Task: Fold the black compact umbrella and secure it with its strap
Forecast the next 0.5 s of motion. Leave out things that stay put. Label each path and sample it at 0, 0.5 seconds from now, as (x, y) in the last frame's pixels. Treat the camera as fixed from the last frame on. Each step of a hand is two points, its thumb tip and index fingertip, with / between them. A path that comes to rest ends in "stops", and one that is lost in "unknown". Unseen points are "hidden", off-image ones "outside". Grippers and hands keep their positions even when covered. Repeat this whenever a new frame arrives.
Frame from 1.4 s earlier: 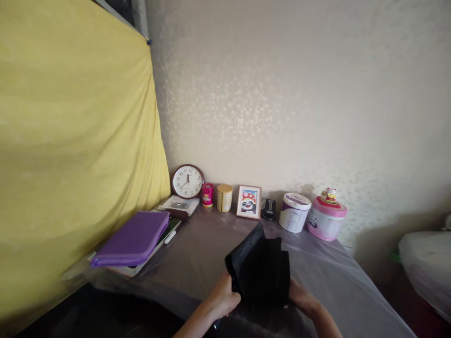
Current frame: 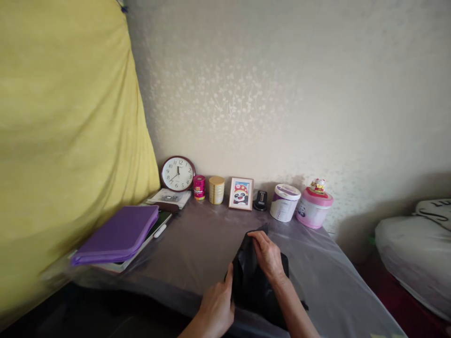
right hand: (254, 239)/(247, 236) (237, 244)/(233, 246)

